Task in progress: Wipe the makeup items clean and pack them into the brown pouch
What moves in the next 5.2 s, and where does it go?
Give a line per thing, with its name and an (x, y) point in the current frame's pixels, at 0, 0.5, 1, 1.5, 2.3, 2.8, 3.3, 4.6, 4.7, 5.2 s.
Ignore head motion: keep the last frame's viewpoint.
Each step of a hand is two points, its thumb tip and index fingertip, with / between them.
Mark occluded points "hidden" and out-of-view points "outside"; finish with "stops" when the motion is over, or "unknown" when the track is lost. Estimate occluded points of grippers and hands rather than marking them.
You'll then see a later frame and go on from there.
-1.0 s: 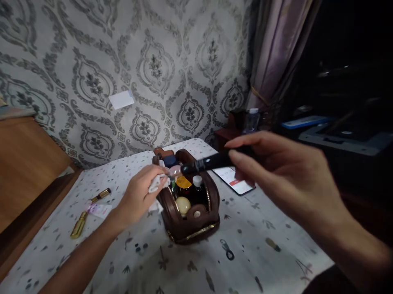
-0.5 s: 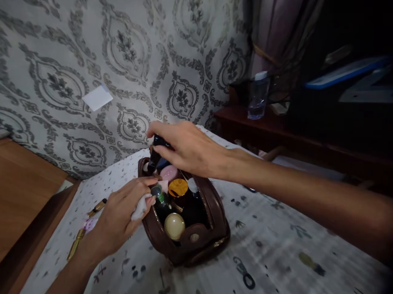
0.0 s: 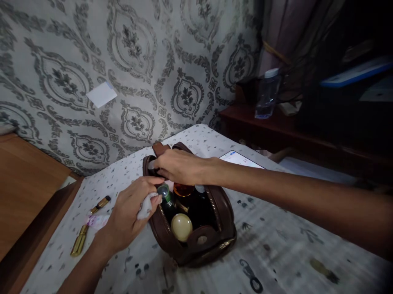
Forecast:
white wipe: (147, 206) (141, 206) (108, 235) (73, 224) (94, 225) (102, 270) (113, 272) (114, 266) (114, 265) (114, 271)
white and pink cream tube: (98, 221) (98, 221) (98, 221) (98, 221) (112, 227) (123, 232) (119, 236) (128, 232) (127, 231) (123, 234)
left hand: (157, 195)/(163, 194) (149, 195)/(151, 198) (113, 227)/(119, 228) (77, 220)/(82, 218) (98, 229)/(102, 219) (93, 235)/(106, 231) (111, 254)/(123, 237) unknown
right hand: (162, 170)/(163, 175) (162, 173)/(166, 176) (150, 168)/(153, 172) outside (104, 269)/(109, 257) (96, 275)/(110, 261) (100, 278)/(113, 269) (104, 273)/(121, 254) (107, 272)/(121, 253) (110, 282)/(110, 255)

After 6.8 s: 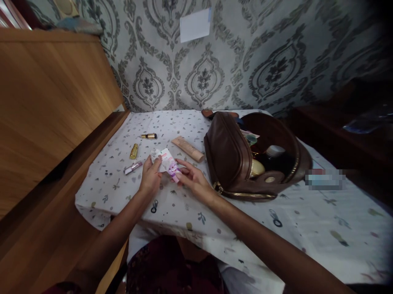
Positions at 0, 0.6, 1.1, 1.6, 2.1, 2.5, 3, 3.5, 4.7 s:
white wipe: (157, 159) (176, 178) (169, 173) (173, 184) (168, 189) (170, 188) (178, 187) (276, 197) hidden
white and pink cream tube: (170, 165) (178, 159) (177, 165) (176, 166) (184, 166) (183, 167) (199, 169) outside (287, 171)
left hand: (163, 154)/(161, 155) (172, 169)/(174, 152) (178, 177)/(179, 162) (169, 170)/(167, 160) (174, 172)/(175, 169) (175, 175)/(174, 169) (181, 178)/(177, 169) (268, 190)/(290, 174) (284, 190)/(287, 189)
right hand: (174, 175)/(173, 160) (179, 172)/(176, 162) (179, 170)/(175, 167) (181, 169)/(176, 165) (182, 168)/(175, 171) (177, 173)/(176, 172) (203, 188)/(200, 180) outside (281, 169)/(271, 167)

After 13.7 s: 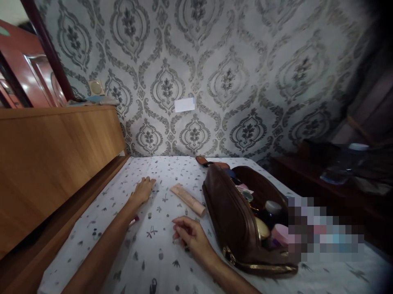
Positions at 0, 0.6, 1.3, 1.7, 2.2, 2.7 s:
white wipe: (146, 193) (177, 221) (169, 232) (162, 237) (165, 226) hidden
gold and black cosmetic tube: (159, 191) (180, 205) (181, 227) (173, 224) (179, 226) (181, 226)
left hand: (149, 188)/(155, 185) (180, 208)/(183, 203) (175, 207)/(172, 218) (176, 208)/(172, 218) (177, 212)/(175, 221) (176, 214)/(176, 222)
right hand: (172, 225)/(171, 223) (181, 224)/(175, 215) (174, 234)/(173, 233) (181, 222)/(184, 224) (179, 227)/(178, 219) (178, 230)/(181, 228)

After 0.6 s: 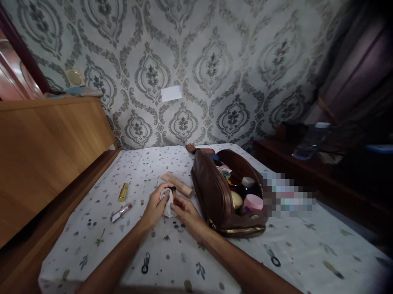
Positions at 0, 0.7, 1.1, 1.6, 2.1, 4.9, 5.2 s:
white wipe: (167, 203) (160, 213) (154, 218) (157, 208) hidden (170, 218) (169, 220)
gold and black cosmetic tube: (171, 189) (172, 208) (165, 206) (170, 207) (172, 207) (225, 154) (226, 156)
left hand: (169, 191)/(173, 187) (165, 191)/(163, 201) (165, 192)/(163, 201) (167, 196)/(166, 204) (167, 197)/(168, 204) (174, 207)/(175, 210) (177, 204)/(175, 215)
right hand: (170, 204)/(165, 198) (164, 214)/(163, 214) (170, 203)/(174, 205) (169, 207)/(168, 202) (168, 210)/(171, 209) (232, 159)/(227, 158) (230, 159)/(229, 161)

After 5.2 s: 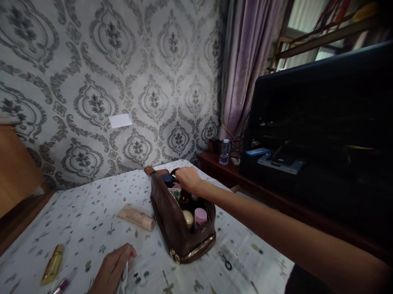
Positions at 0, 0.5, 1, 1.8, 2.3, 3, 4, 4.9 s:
white wipe: (124, 276) (112, 272) (115, 263) (119, 250) (116, 265) (126, 251) (119, 261) (123, 251)
small gold bottle: (53, 264) (53, 264) (52, 253) (125, 249) (125, 254) (129, 233) (131, 244) (125, 242)
left hand: (131, 248)/(132, 263) (114, 235)/(121, 246) (61, 249)/(55, 247) (124, 230)/(121, 238) (117, 232)/(118, 243) (133, 244)/(133, 221) (134, 253)/(139, 233) (133, 241)/(128, 237)
right hand: (178, 178)/(178, 179) (158, 226)/(165, 236) (118, 271)/(127, 282) (121, 260)/(122, 263) (121, 265)/(124, 266) (128, 246)/(132, 243) (139, 228)/(138, 232) (127, 264)/(134, 257)

